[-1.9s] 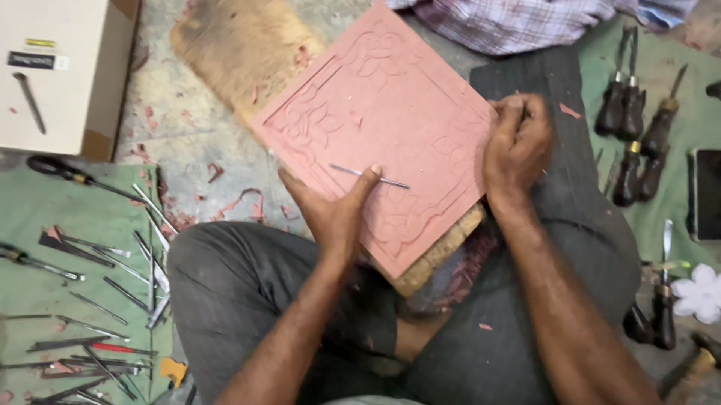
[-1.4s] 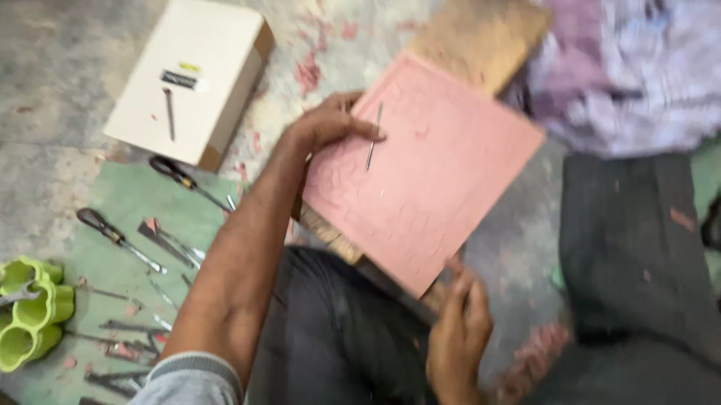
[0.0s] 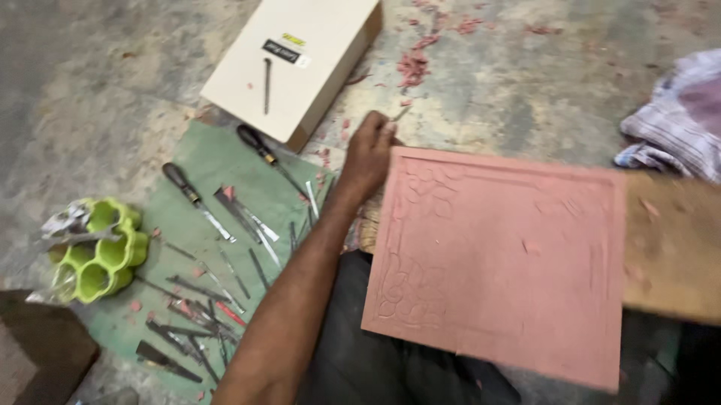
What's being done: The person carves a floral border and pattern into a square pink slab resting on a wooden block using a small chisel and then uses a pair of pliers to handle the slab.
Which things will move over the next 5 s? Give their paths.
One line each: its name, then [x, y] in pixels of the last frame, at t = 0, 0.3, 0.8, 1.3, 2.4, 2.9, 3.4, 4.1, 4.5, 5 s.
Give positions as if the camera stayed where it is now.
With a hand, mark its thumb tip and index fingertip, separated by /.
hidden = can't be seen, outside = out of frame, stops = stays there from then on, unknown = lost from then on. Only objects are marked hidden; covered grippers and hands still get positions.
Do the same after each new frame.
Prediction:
pink carved square slab: [499, 264] [482, 281] [462, 236] [477, 251] [461, 247] [463, 257] stops
wooden block: [575, 231] [540, 259] [528, 243] stops
thin silver chisel: [389, 124] [375, 125] [413, 233] [440, 243] [399, 221] [445, 240] stops
thin dark steel chisel: hidden hidden hidden [509, 201] [626, 305] [574, 344] [575, 333] [586, 312] [573, 331] [574, 320]
left hand: [386, 123]/[383, 129] [381, 128]/[383, 134] [404, 243]/[411, 233] [432, 253]/[436, 244] [480, 265]/[486, 220] [556, 346]/[543, 199] [567, 338]/[547, 198] [576, 320]/[548, 199] [575, 301]/[552, 192] [570, 326]/[546, 202]
right hand: [656, 177]/[649, 179] [620, 201]/[616, 196] [582, 223]/[583, 211] [519, 207]/[518, 188] [630, 335]/[641, 314] [579, 373]/[589, 347] [573, 358]/[580, 337] [581, 327]/[596, 311] [571, 356]/[582, 334] [567, 344]/[577, 324]

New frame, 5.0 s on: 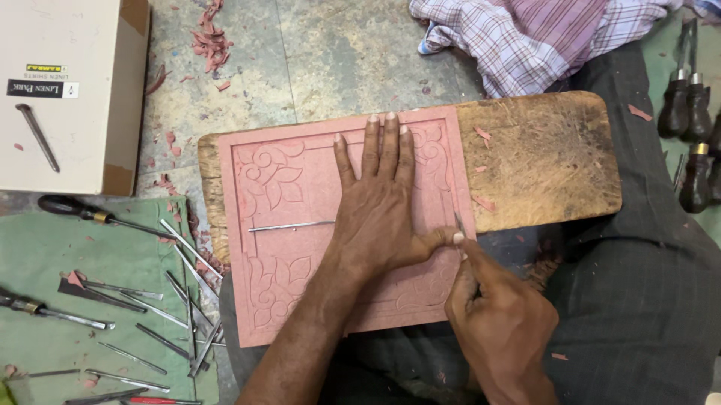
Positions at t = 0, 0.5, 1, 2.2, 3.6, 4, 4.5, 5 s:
thin dark steel chisel: [463, 236] [460, 225] [469, 233] [452, 182] [452, 203] stops
left hand: [463, 242]/[396, 133] [457, 232]/[396, 136] [445, 148]/[398, 97] [430, 188]/[390, 100] [457, 217]/[386, 100] [457, 211]/[388, 102] stops
right hand: [466, 262]/[466, 239] [464, 251]/[466, 230] [477, 263]/[481, 237] [453, 207]/[454, 181] [466, 235]/[464, 210] [476, 234]/[466, 210] [470, 234]/[466, 210] [469, 234]/[462, 208]

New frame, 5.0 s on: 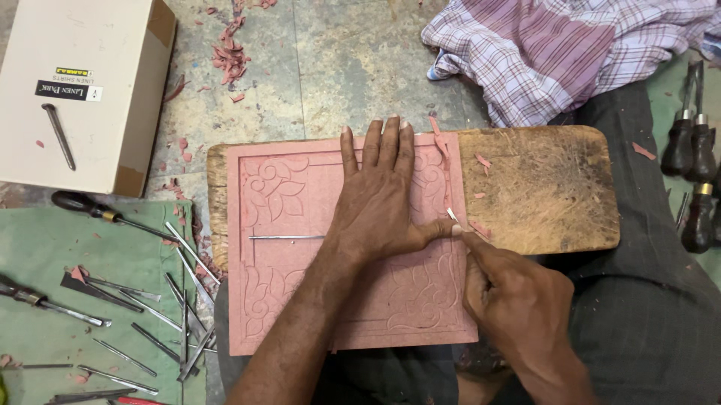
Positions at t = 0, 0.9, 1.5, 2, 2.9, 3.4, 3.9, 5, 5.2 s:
thin dark steel chisel: [458, 227] [458, 223] [454, 221] [452, 221] [470, 223] [454, 224] [450, 216] [449, 210] [449, 207]
left hand: [461, 234]/[400, 127] [458, 226]/[400, 125] [455, 224]/[400, 126] [451, 225]/[398, 128] [449, 220]/[395, 136] [457, 233]/[400, 130] [444, 215]/[401, 128] [445, 211]/[401, 133] [444, 207]/[400, 128]
right hand: [473, 259]/[467, 234] [466, 251]/[464, 230] [464, 251]/[463, 228] [457, 249]/[457, 227] [478, 245]/[483, 223] [465, 255]/[462, 231] [446, 250]/[452, 222] [453, 237]/[453, 215] [455, 238]/[453, 214]

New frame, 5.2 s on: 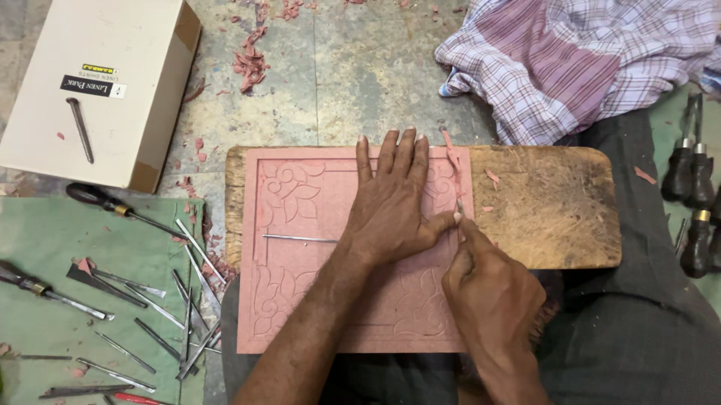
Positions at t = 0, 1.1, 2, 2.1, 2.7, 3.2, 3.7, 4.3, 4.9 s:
thin silver chisel: [318, 240] [318, 240] [318, 240] [318, 240] [318, 240] [318, 240] [317, 244] [477, 264] [467, 222]
thin dark steel chisel: [462, 215] [489, 223] [463, 227] [463, 216] [463, 227] [573, 220] [558, 211] stops
left hand: [456, 214]/[417, 136] [437, 203]/[418, 137] [434, 208]/[415, 137] [435, 209]/[415, 137] [436, 210]/[414, 137] [383, 218]/[392, 177] [294, 243]/[315, 246] [457, 243]/[456, 226] [469, 225]/[408, 128]
right hand: [467, 245]/[465, 222] [510, 230]/[503, 215] [490, 239]/[497, 238] [490, 229]/[496, 228] [488, 237]/[492, 236] [572, 224]/[582, 208] [529, 242]/[541, 234] [469, 274]/[478, 242] [467, 235]/[475, 216]

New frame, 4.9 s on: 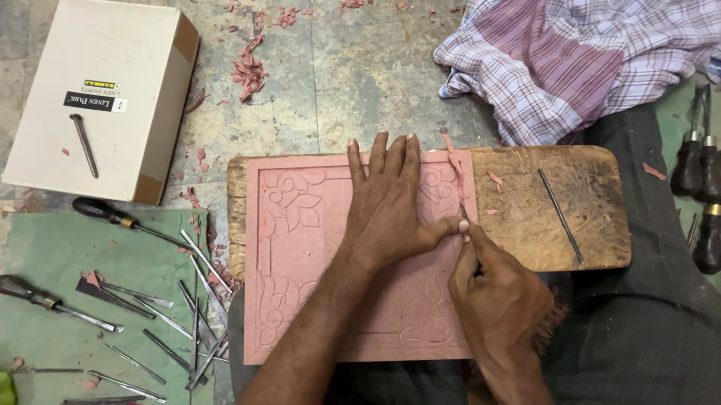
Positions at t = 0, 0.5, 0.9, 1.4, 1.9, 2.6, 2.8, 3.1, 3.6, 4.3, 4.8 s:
thin silver chisel: [469, 228] [469, 222] [467, 232] [466, 225] [465, 223] [480, 225] [464, 229] [461, 215] [466, 200] [466, 207] [470, 213]
left hand: [470, 231]/[406, 138] [467, 224]/[404, 138] [466, 225]/[404, 137] [462, 222]/[402, 136] [461, 216]/[403, 138] [459, 189]/[401, 136] [432, 165]/[400, 133] [456, 208]/[405, 138] [442, 193]/[405, 137] [439, 202]/[402, 139] [426, 159]/[401, 136]
right hand: [469, 241]/[476, 223] [469, 231]/[473, 217] [470, 242]/[473, 228] [469, 233]/[466, 220] [468, 228]/[469, 216] [489, 228]/[493, 211] [465, 239]/[467, 222] [465, 220]/[466, 207] [461, 195]/[463, 186] [475, 217]/[466, 202] [475, 222]/[469, 201]

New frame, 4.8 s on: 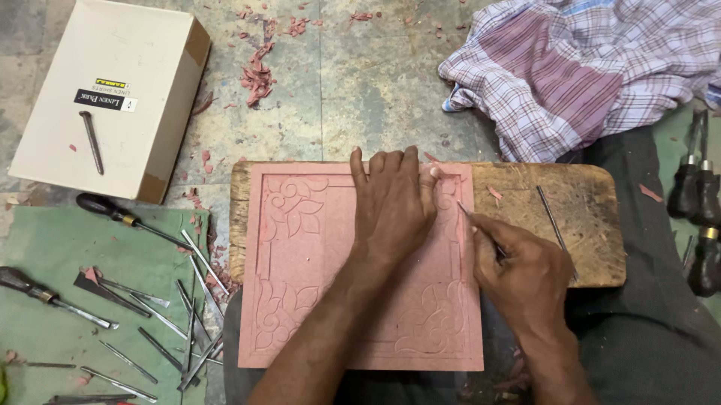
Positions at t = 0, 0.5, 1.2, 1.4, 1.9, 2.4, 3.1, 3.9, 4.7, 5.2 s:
thin silver chisel: [475, 223] [491, 220] [468, 213] [485, 214] [475, 214] [481, 206] [549, 210] [527, 233] stops
thin dark steel chisel: [558, 232] [558, 232] [558, 232] [558, 232] [558, 232] [558, 232] [558, 232] [562, 225] [513, 296] [496, 223]
left hand: [433, 168]/[410, 145] [424, 172]/[407, 147] [464, 213]/[412, 149] [458, 215]/[413, 149] [460, 215]/[414, 149] [463, 215]/[413, 149] [460, 208]/[415, 148] [400, 151]/[393, 128] [425, 265]/[444, 271] [468, 212]/[427, 145]
right hand: [480, 232]/[475, 210] [476, 221]/[473, 198] [472, 220]/[471, 209] [482, 221]/[478, 201] [478, 221]/[477, 205] [480, 217]/[481, 201] [553, 217]/[554, 211] [554, 228]/[573, 217] [507, 282]/[513, 272] [478, 231]/[482, 215]

